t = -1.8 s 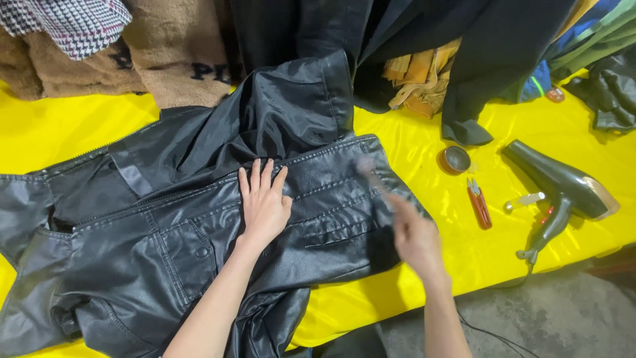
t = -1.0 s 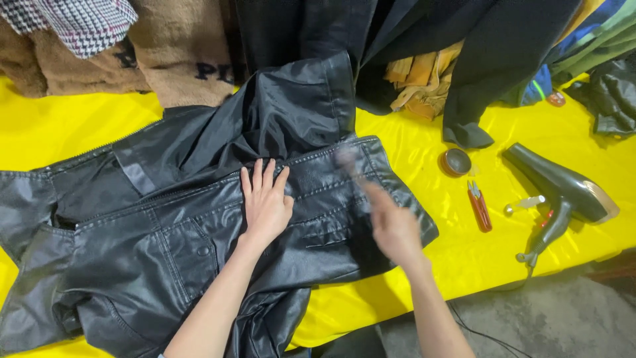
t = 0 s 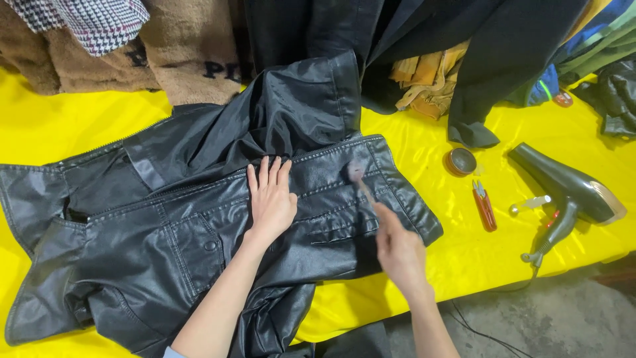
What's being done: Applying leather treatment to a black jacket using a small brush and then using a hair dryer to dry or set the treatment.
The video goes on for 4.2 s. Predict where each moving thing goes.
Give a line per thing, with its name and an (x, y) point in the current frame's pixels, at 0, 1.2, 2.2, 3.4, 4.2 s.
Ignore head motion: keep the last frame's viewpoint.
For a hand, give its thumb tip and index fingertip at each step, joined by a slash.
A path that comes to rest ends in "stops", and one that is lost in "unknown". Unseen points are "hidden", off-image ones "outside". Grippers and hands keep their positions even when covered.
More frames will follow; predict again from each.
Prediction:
small wooden-handled brush: (371, 198) (343, 203) (357, 184) (372, 196) (470, 167)
right hand: (383, 235)/(375, 206) (361, 238)/(349, 214) (373, 211)/(362, 189) (389, 225)/(377, 202) (470, 198)/(470, 177)

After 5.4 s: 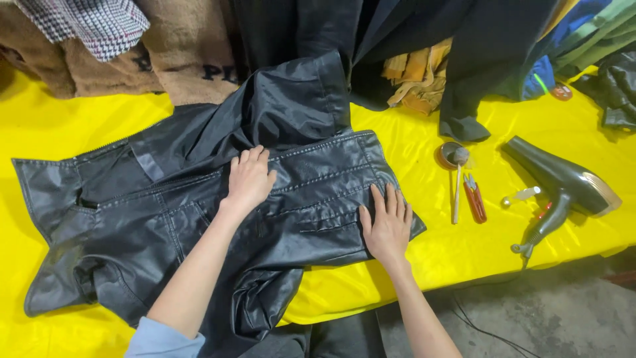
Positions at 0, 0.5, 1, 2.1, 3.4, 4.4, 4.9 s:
black and gold hair dryer: (562, 183) (562, 183) (562, 183) (570, 187) (420, 238) (443, 225) (437, 240)
left hand: (272, 172)/(268, 153) (276, 150)/(277, 150) (294, 156)/(292, 150) (283, 164)/(286, 163) (299, 142)/(305, 147) (319, 129)/(324, 135) (315, 131)/(320, 129)
right hand: (363, 206)/(373, 188) (365, 206)/(375, 189) (366, 209)/(377, 191) (564, 200)/(563, 208) (392, 277)/(409, 260) (407, 264)/(416, 249) (408, 285)/(414, 256)

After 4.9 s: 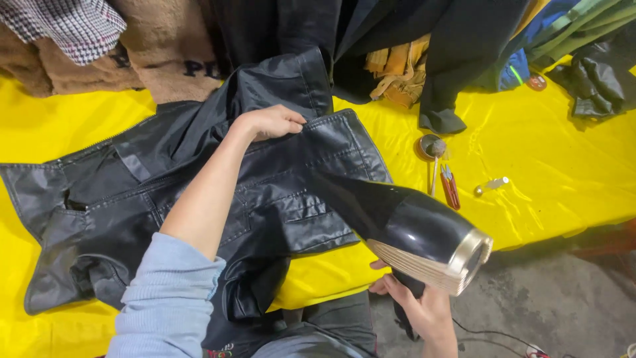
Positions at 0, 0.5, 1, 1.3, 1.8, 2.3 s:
black and gold hair dryer: (409, 231) (433, 219) (425, 219) (422, 209) (424, 211) (434, 211)
left hand: (299, 126)/(304, 124) (302, 129)/(308, 125) (296, 123)/(302, 119) (307, 124)/(302, 147) (317, 114)/(328, 113) (315, 110)/(323, 114)
right hand: (384, 271)/(391, 244) (398, 263)/(405, 240) (392, 260)/(406, 231) (390, 251)/(402, 227) (392, 252)/(402, 234) (399, 250)/(407, 231)

